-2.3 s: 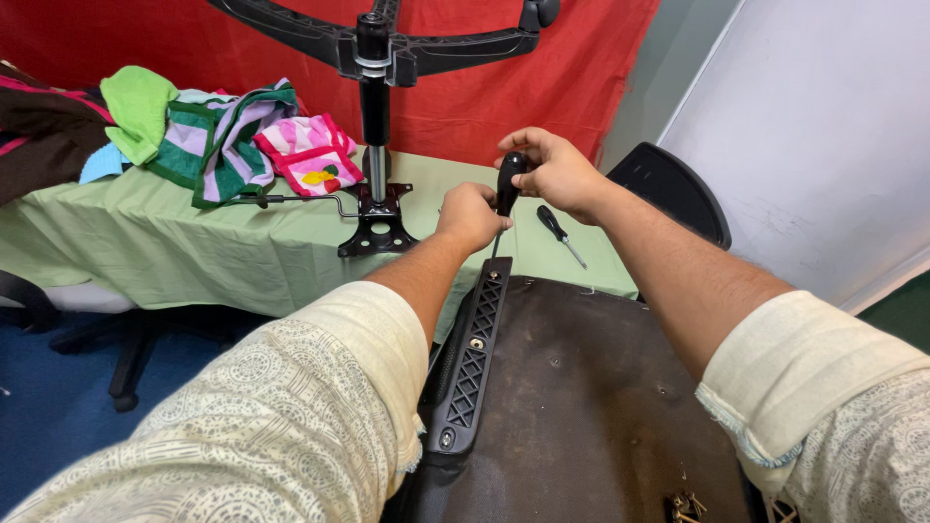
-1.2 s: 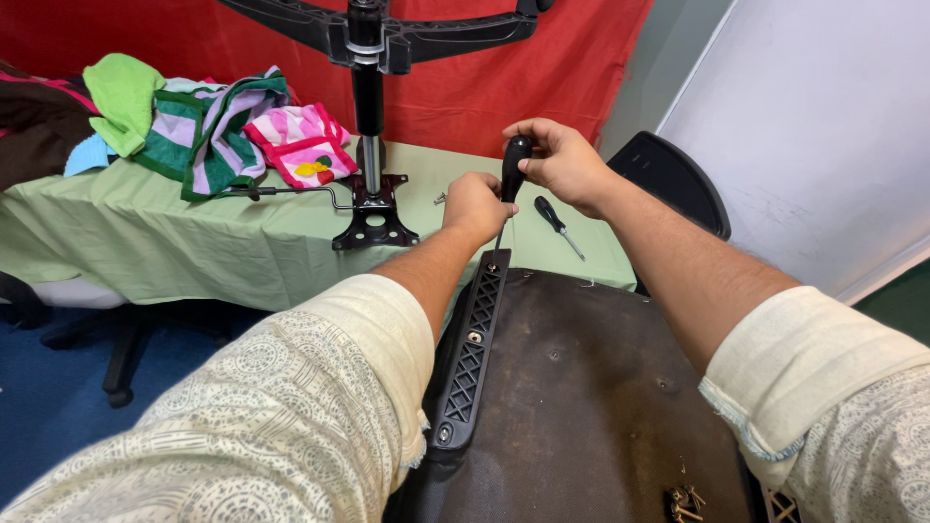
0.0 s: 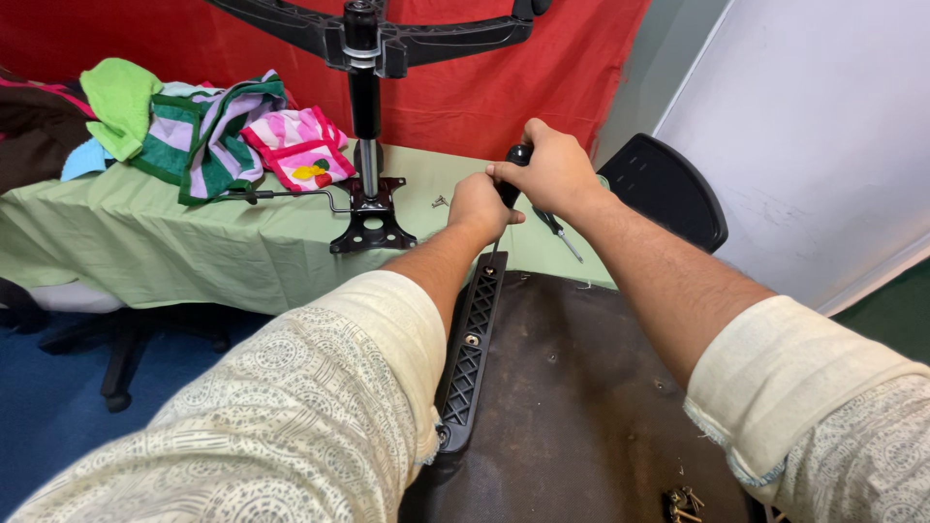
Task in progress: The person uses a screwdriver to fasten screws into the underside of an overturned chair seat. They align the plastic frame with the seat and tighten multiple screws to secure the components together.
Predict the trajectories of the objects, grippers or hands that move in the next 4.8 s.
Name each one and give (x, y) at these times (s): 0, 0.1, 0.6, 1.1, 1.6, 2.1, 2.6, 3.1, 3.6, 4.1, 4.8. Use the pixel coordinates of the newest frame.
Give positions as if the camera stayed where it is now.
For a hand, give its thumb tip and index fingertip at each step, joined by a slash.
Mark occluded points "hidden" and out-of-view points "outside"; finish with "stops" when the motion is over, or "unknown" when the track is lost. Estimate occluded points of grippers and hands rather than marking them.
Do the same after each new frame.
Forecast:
left hand: (520, 220)/(502, 196) (519, 220)/(505, 194) (530, 217)/(513, 194) (510, 206)/(510, 189) (518, 219)/(505, 198) (535, 219)/(514, 194) (515, 207)/(518, 204) stops
right hand: (493, 173)/(529, 157) (496, 171)/(528, 158) (489, 174)/(519, 157) (502, 174)/(508, 149) (495, 169)/(529, 155) (488, 165)/(529, 154) (503, 177)/(524, 169) (506, 177)/(509, 139) (502, 163)/(533, 165) (493, 172)/(521, 167) (488, 167)/(525, 163)

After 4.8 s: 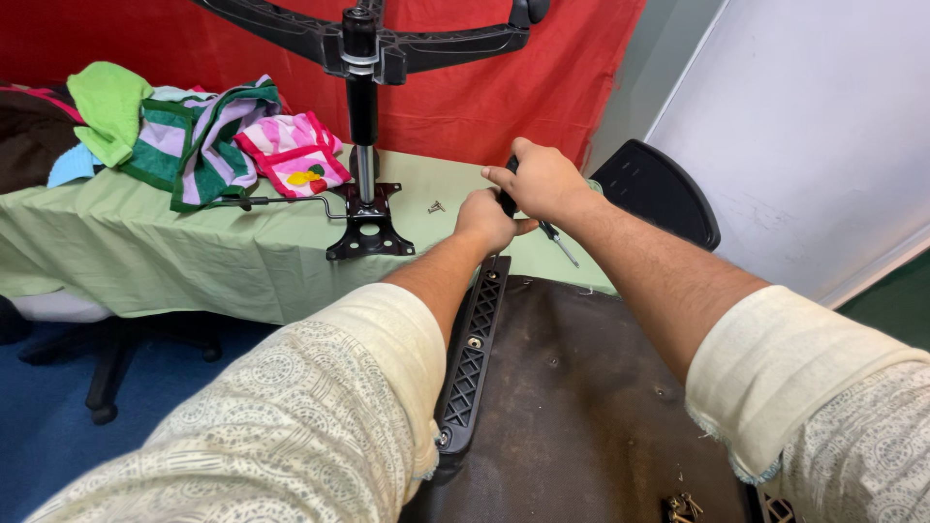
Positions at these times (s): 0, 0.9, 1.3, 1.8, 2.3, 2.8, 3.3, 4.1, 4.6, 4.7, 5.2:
left hand: (532, 227)/(514, 208) (523, 234)/(511, 213) (514, 225)/(518, 210) (518, 224)/(513, 210) (524, 231)/(514, 212) (531, 232)/(516, 203) (519, 230)/(513, 212) (510, 224)/(506, 210) (517, 226)/(504, 210) (513, 221)/(501, 197) (522, 229)/(508, 205)
right hand: (483, 175)/(520, 171) (508, 182)/(537, 175) (505, 194)/(535, 174) (512, 177)/(513, 138) (500, 170)/(538, 181) (505, 197)/(538, 174) (498, 167)/(513, 123) (506, 173)/(512, 166) (505, 176)/(511, 150) (503, 177)/(504, 154) (495, 180)/(522, 172)

